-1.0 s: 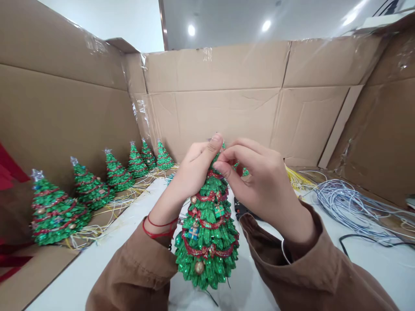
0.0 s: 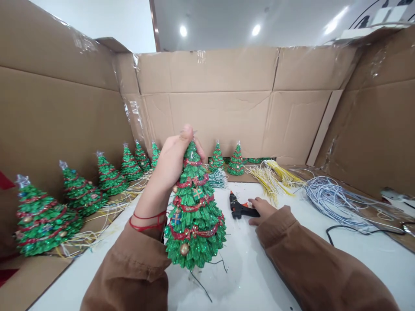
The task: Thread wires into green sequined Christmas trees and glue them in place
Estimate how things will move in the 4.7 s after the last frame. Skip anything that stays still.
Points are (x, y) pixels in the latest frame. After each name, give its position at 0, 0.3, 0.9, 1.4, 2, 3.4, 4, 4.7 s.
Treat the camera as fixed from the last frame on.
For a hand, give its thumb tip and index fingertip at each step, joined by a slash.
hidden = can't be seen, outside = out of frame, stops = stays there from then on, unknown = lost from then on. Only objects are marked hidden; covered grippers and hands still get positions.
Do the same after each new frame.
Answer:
green sequined Christmas tree with wires: (195, 210) (198, 211) (203, 216) (206, 217) stops
black hot glue gun: (240, 208) (239, 208) hidden hidden hidden (253, 216) (251, 217) (250, 218)
left hand: (193, 123)/(206, 156) (202, 126)/(208, 161) (226, 147)/(224, 174) (232, 149)/(226, 176) (231, 149)/(224, 176) (231, 149)/(223, 175) (232, 149)/(220, 175) (232, 150)/(225, 177)
right hand: (250, 222)/(247, 203) (244, 214)/(242, 203) (258, 217)/(252, 199) (257, 218)/(246, 203) (256, 220)/(246, 206) stops

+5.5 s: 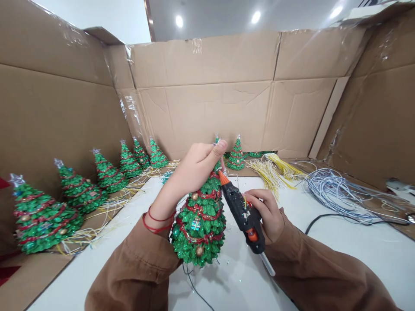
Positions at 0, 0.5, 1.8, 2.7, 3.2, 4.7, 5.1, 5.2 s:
green sequined Christmas tree with wires: (200, 218) (200, 218) (195, 211) (177, 234) (177, 233) hidden hidden hidden
black hot glue gun: (244, 215) (245, 217) (238, 188) (207, 205) stops
left hand: (228, 141)/(217, 171) (228, 141)/(217, 171) (199, 119)/(209, 160) (180, 111)/(195, 160) (187, 111)/(202, 160) unknown
right hand: (251, 217)/(241, 196) (253, 218)/(243, 195) (243, 195)/(241, 189) (196, 163)/(177, 160) (203, 165)/(182, 169) (209, 153)/(209, 171) (225, 143)/(225, 151) (229, 143)/(229, 151)

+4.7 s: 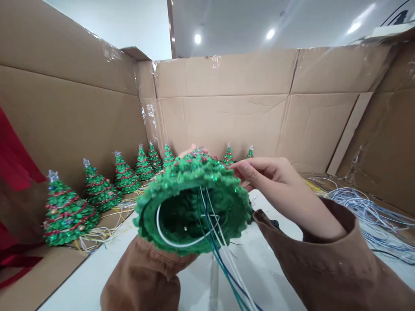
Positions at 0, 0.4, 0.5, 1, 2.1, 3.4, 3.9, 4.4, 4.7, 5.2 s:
green sequined Christmas tree with wires: hidden hidden hidden (204, 193) (241, 213) (246, 214) stops
right hand: (236, 164)/(233, 182) (253, 155)/(250, 163) (258, 156)/(256, 163) (247, 159)/(243, 153) (233, 229)/(219, 186) (235, 232)/(222, 191) (239, 232)/(219, 187) (235, 229)/(223, 193) (235, 231)/(223, 188) (235, 232)/(220, 182)

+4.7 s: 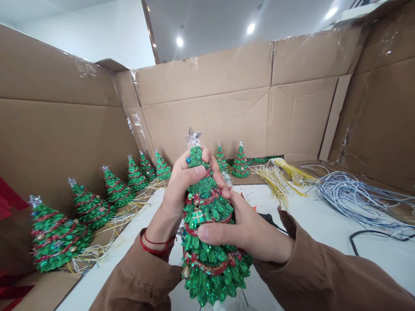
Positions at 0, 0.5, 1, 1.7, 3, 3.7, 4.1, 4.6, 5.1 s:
left hand: (210, 168)/(207, 164) (211, 166)/(209, 164) (208, 163)/(212, 166) (208, 161)/(212, 165) (203, 163)/(214, 164) (205, 172)/(210, 163) (203, 176)/(209, 165) (214, 197)/(212, 182) (226, 223)/(225, 202)
right hand: (199, 244)/(193, 198) (197, 245)/(190, 191) (201, 248)/(189, 195) (200, 241)/(189, 203) (199, 246)/(191, 202) (197, 241)/(192, 194) (197, 246)/(198, 202) (202, 261)/(196, 197) (214, 262)/(201, 210)

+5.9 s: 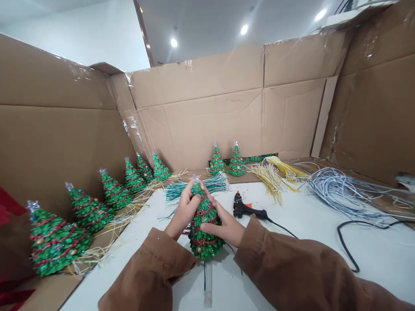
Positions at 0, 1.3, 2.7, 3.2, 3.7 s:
left hand: (205, 194)/(204, 189) (211, 211)/(215, 204) unknown
right hand: (200, 229)/(201, 195) (205, 237)/(209, 208) stops

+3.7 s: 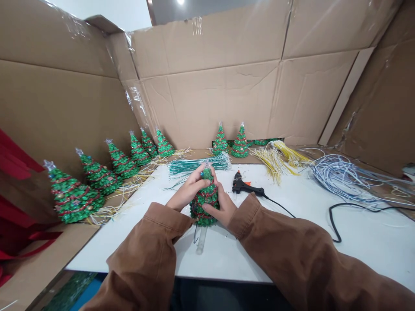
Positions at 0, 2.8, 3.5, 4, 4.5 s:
bunch of yellow wires: (289, 154) (285, 153) (289, 152) (289, 152) (282, 133)
left hand: (212, 182)/(213, 177) (182, 162)/(197, 168) (186, 163)/(197, 169) stops
right hand: (202, 205)/(207, 182) (261, 161)/(268, 160) (270, 163)/(275, 161) (271, 156)/(275, 156) (274, 137)/(280, 138)

